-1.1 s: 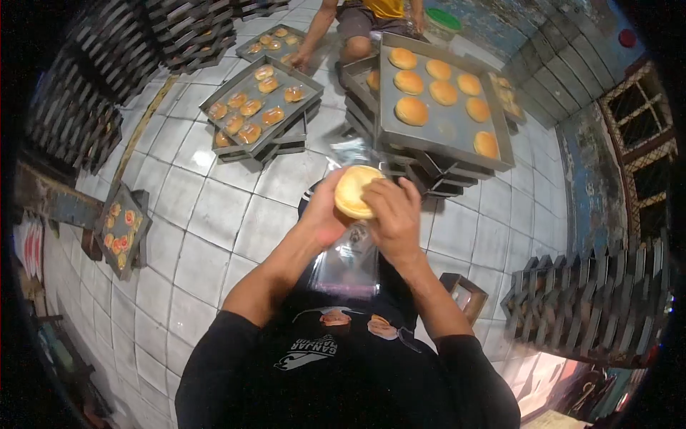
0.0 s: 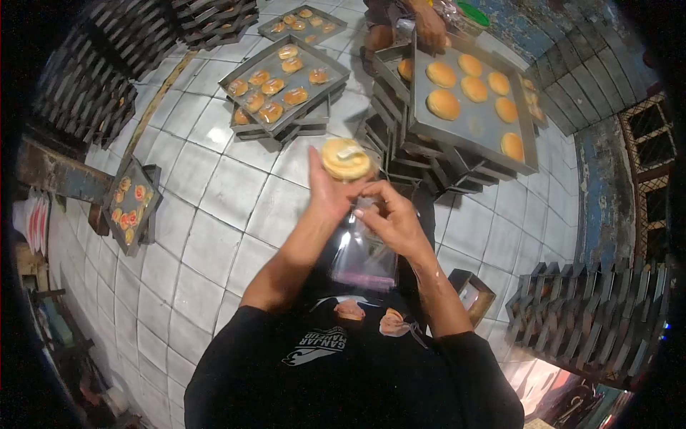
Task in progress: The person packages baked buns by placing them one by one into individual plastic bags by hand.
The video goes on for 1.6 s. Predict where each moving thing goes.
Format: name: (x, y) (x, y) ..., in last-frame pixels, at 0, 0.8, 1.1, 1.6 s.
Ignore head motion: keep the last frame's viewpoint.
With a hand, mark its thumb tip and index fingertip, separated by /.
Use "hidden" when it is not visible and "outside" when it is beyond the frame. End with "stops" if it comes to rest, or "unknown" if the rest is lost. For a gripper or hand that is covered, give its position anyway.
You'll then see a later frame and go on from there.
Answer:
round golden bun: (346, 159) (353, 163) (331, 159) (365, 195)
clear plastic bag: (348, 167) (355, 171) (330, 164) (365, 200)
left hand: (313, 148)/(349, 144) (322, 150)/(358, 148) (297, 149)/(333, 142) (342, 173)/(371, 178)
right hand: (359, 200)/(364, 205) (353, 207)/(361, 210) (370, 221)/(375, 212) (378, 214)/(388, 198)

